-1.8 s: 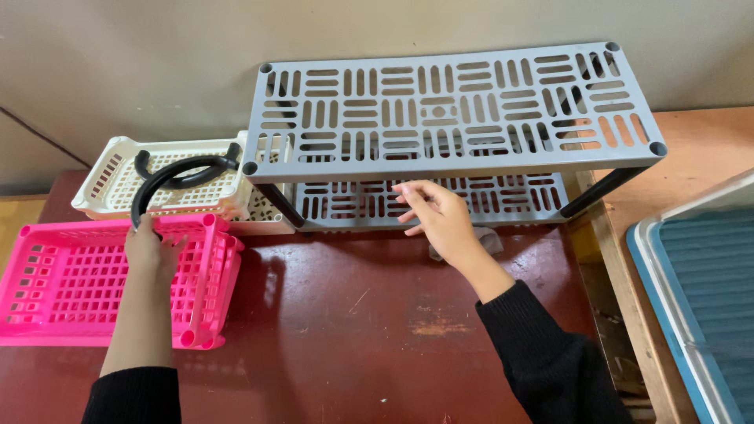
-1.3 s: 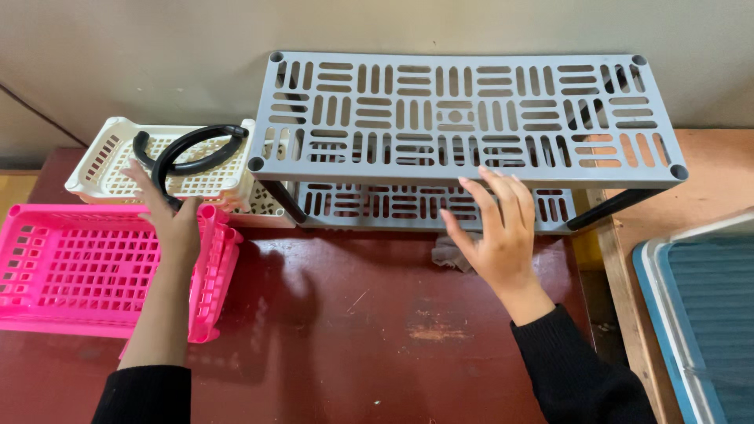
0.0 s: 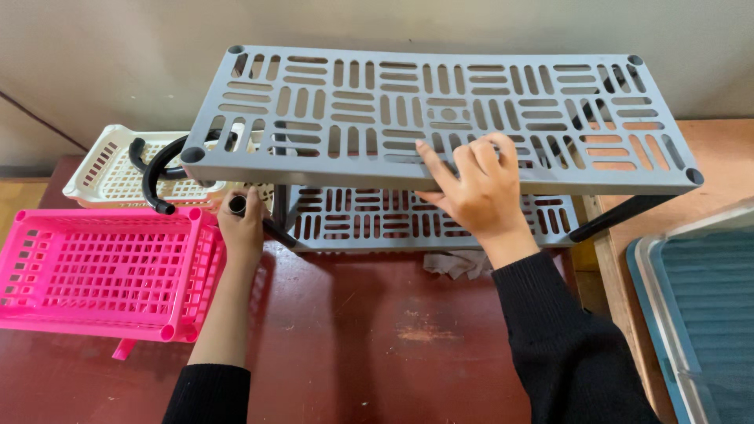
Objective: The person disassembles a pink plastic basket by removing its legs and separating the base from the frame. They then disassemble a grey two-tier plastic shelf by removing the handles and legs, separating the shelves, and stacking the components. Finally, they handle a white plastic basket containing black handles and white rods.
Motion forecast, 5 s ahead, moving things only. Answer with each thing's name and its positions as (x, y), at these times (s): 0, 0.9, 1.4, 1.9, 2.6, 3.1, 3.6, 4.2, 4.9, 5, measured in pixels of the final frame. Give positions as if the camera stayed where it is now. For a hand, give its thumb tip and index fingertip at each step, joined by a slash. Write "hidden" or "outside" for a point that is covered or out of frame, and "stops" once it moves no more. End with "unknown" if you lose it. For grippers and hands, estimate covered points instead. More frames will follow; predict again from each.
grey slotted shelf panel: (448, 114) (440, 143) (436, 119) (427, 171) (417, 323) (401, 324) (395, 319) (395, 327) (399, 342) (399, 342)
straight black tube leg: (279, 194) (279, 194) (279, 194) (279, 194) (279, 194) (279, 194) (279, 194) (506, 275) (493, 268) (459, 269)
left hand: (254, 193)/(256, 203) (229, 199)/(243, 191) (249, 213)/(242, 191) (190, 234)/(204, 220) (214, 318)/(228, 308) (244, 314)/(257, 315) (250, 301)/(236, 289) (319, 292)/(313, 272) (325, 299)/(312, 276) (330, 306)/(311, 282)
right hand: (412, 188)/(420, 144) (607, 192)/(593, 196) (569, 184)/(612, 140) (553, 244)/(593, 203) (509, 401)/(541, 371) (488, 393)/(497, 366) (507, 347)/(568, 340) (507, 268)/(505, 269) (498, 280)/(494, 256) (461, 281)/(459, 261)

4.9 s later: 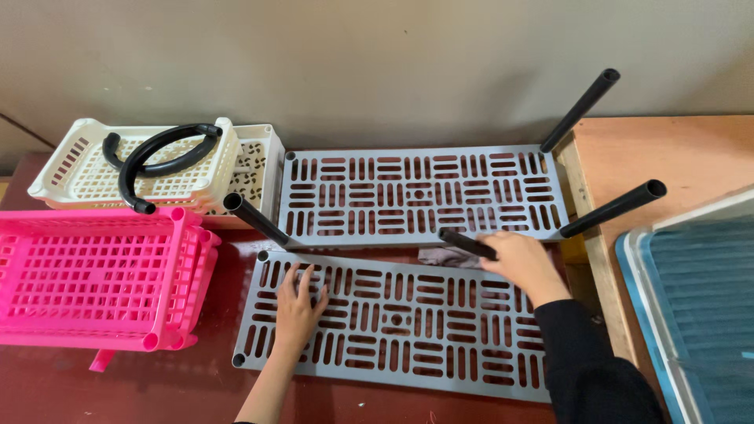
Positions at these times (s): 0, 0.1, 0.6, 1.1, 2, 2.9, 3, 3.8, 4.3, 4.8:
straight black tube leg: (479, 249) (449, 253) (365, 302) (262, 305) (79, 197) (118, 146) stops
straight black tube leg: (258, 220) (258, 220) (258, 220) (258, 220) (258, 220) (258, 220) (264, 227) (239, 209) (125, 207) (167, 204)
left hand: (324, 288)/(312, 266) (330, 293)/(311, 271) (333, 318)/(336, 294) (200, 317)/(193, 295) outside/(10, 227) (170, 233)/(150, 200) (179, 233)/(162, 202) (195, 237)/(178, 204) (156, 225)/(125, 190) (163, 236)/(146, 210)
right hand: (484, 260)/(480, 239) (451, 263)/(448, 245) (387, 307)/(362, 285) (345, 290)/(347, 267) (254, 296)/(279, 258) (213, 234)/(246, 209) (221, 221)/(250, 210) (200, 202)/(227, 194) (105, 257)/(99, 223) (124, 268)/(136, 220)

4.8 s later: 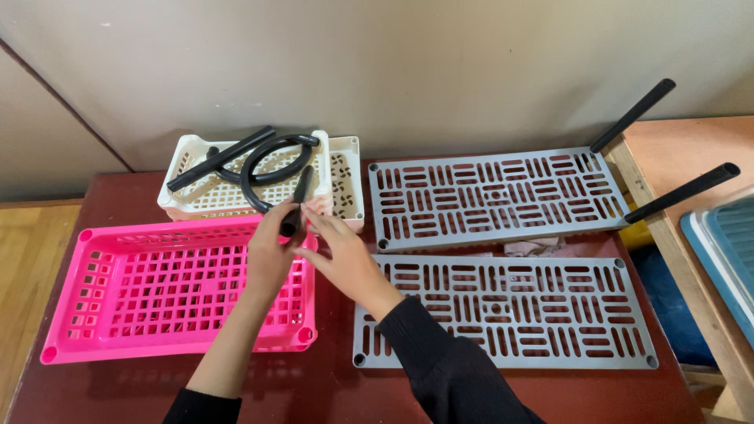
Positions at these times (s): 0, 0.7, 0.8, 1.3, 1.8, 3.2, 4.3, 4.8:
grey slotted shelf panel: (496, 196) (496, 196) (496, 196) (496, 196) (496, 196) (485, 184) (508, 178) (508, 178)
straight black tube leg: (297, 200) (290, 176) stops
straight black tube leg: (681, 193) (681, 193) (681, 193) (681, 193) (681, 193) (658, 157) (268, 150) (273, 160)
left hand: (300, 229)/(290, 204) (286, 196)/(267, 175) (294, 191)/(270, 167) (412, 243)/(420, 223) (455, 237)/(456, 213) (454, 234)/(453, 215) (289, 161)/(251, 127) (421, 210)/(413, 183)
right hand: (298, 253)/(306, 208) (383, 248)/(388, 240) (396, 253)/(400, 248) (497, 259)/(499, 253) (615, 207)/(643, 182) (659, 169)/(659, 163) (594, 205)/(569, 200) (605, 182)/(596, 175)

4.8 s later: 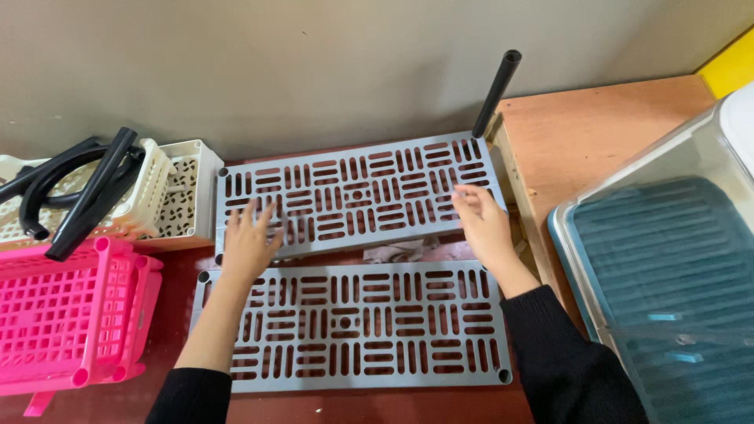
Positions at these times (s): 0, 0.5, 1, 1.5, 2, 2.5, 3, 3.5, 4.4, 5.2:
grey slotted shelf panel: (345, 323) (345, 323) (345, 323) (345, 323) (345, 323) (345, 323) (345, 323) (345, 323) (346, 324) (359, 210)
grey slotted shelf panel: (357, 194) (358, 199) (359, 215) (361, 219) (359, 222) (359, 216) (359, 216) (359, 216) (359, 216) hidden
straight black tube leg: (496, 94) (496, 94) (496, 94) (505, 128) (465, 109) (304, 260) (35, 219) (61, 210) stops
left hand: (282, 232)/(271, 203) (334, 245)/(332, 221) (355, 242)/(346, 207) (371, 251)/(361, 215) (370, 253)/(359, 217) (301, 270)/(298, 243) (18, 233)/(15, 231) (99, 234)/(123, 238) (183, 306)/(201, 313) (223, 214)/(205, 212)
right hand: (455, 198)/(456, 189) (433, 227)/(447, 206) (492, 138)/(545, 124) (494, 122)/(503, 125) (444, 113)/(451, 104) (316, 276)/(304, 238) (387, 274)/(391, 273) (432, 264)/(441, 268) (500, 269)/(513, 274) (496, 182)/(505, 172)

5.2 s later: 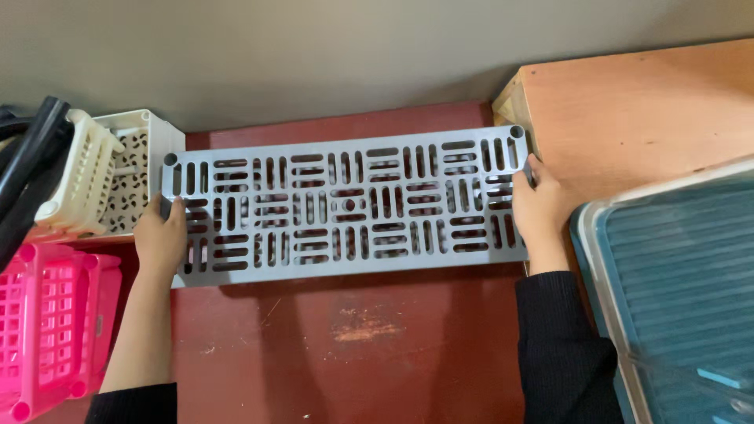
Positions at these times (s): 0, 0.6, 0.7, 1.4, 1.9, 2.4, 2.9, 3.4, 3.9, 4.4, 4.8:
grey slotted shelf panel: (349, 205) (353, 201) (354, 201) (355, 199) (355, 200) (348, 203) (337, 151) (336, 168) stops
grey slotted shelf panel: hidden hidden hidden hidden hidden (348, 211) (337, 160) (338, 179) stops
grey cloth: hidden hidden hidden hidden hidden hidden (389, 236) (361, 265) (334, 292) (340, 295) (324, 294)
left hand: (180, 198)/(160, 193) (188, 196)/(159, 181) (188, 198)/(161, 184) (195, 196)/(163, 179) (166, 208)/(168, 193) (243, 275)/(289, 280) (232, 231)/(257, 208) (277, 261)/(265, 231) (329, 322)/(331, 291) (288, 347)/(280, 313) (192, 349)/(189, 329)
right hand: (521, 171)/(532, 157) (512, 172)/(527, 159) (511, 173)/(528, 159) (510, 172)/(527, 156) (505, 185)/(515, 168) (455, 248)/(403, 251) (435, 203)/(432, 200) (370, 279)/(383, 268) (352, 297)/(352, 292) (354, 291)/(357, 285) (328, 299)/(344, 283)

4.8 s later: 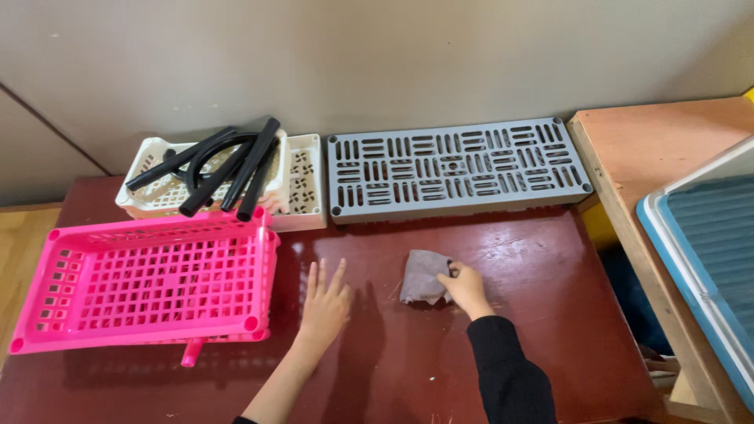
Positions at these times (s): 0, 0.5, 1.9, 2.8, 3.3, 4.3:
grey cloth: (428, 278) (360, 288) (350, 293) stops
pink plastic baskets: (153, 283) (153, 283) (152, 288) (124, 288) (107, 285) (123, 281)
white lattice plastic basket: (204, 175) (204, 175) (204, 175) (204, 175) (204, 175) (236, 182)
left hand: (346, 300)/(348, 281) (335, 309)/(340, 290) (117, 334)/(61, 342) (196, 322)/(177, 297) (224, 304)/(215, 281) (132, 210)/(149, 212)
right hand: (437, 276)/(447, 265) (375, 277)/(373, 278) (253, 293)/(266, 281) (245, 310)/(246, 313) (278, 280)/(293, 264) (295, 194)/(304, 198)

